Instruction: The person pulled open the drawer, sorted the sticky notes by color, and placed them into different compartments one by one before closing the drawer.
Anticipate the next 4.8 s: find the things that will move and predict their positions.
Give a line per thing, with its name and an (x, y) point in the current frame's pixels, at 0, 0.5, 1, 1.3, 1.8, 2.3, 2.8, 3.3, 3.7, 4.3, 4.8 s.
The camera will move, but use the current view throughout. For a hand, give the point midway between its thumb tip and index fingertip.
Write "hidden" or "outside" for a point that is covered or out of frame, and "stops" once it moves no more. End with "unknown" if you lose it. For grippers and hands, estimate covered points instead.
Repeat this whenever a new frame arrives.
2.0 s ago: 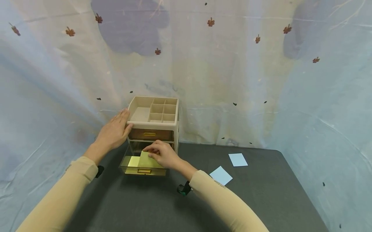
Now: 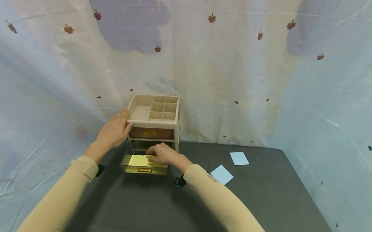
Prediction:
translucent drawer with yellow notes: (145, 166) (145, 166) (145, 166) (145, 166) (145, 166) (145, 166) (145, 166) (146, 166) (146, 165) (147, 162) (148, 158)
right hand: (143, 158) (141, 156) (139, 155) (137, 158) (133, 173) (134, 182) (140, 176) (138, 174) (138, 172) (140, 168) (141, 164)

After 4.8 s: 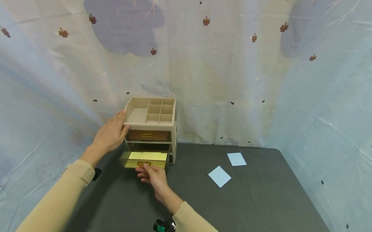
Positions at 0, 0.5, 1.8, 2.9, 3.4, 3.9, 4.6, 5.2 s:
translucent drawer with yellow notes: (145, 160) (147, 155) (149, 147) stops
right hand: (138, 166) (139, 161) (144, 149) (147, 161) (149, 161) (149, 160) (149, 162) (147, 166)

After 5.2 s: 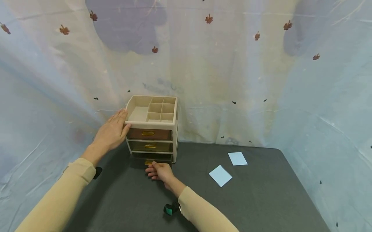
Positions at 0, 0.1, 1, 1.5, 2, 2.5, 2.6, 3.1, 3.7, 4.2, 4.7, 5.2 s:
dark translucent drawer with gold handle: (151, 160) (150, 161) (148, 171) (148, 174) stops
right hand: (148, 165) (147, 166) (143, 179) (143, 184) (142, 186) (146, 188) (148, 188) (160, 185) (182, 173) (203, 167) (217, 166) (223, 172)

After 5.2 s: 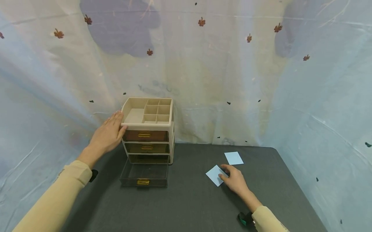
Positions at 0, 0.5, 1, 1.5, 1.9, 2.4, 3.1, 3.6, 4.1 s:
light blue sticky note: (216, 175) (217, 176) (217, 176) (218, 176) (218, 176) (216, 176) (207, 170) (194, 167) (179, 164)
right hand: (219, 171) (217, 176) (217, 175) (220, 172) (220, 170) (218, 169) (210, 163) (199, 159) (185, 157)

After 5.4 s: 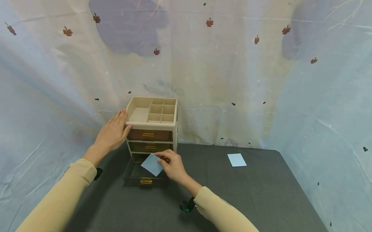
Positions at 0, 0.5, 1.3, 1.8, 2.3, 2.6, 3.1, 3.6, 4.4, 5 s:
light blue sticky note: (152, 164) (142, 168) (138, 171) (137, 171) (138, 171) stops
right hand: (153, 158) (141, 161) (134, 167) (132, 168) (135, 166) (137, 167) (138, 167) (136, 167) (136, 166) (151, 164)

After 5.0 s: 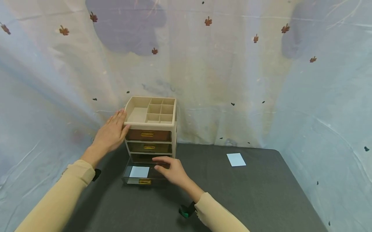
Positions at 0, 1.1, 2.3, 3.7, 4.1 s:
right hand: (150, 164) (186, 161) (228, 157) (237, 161) (236, 161)

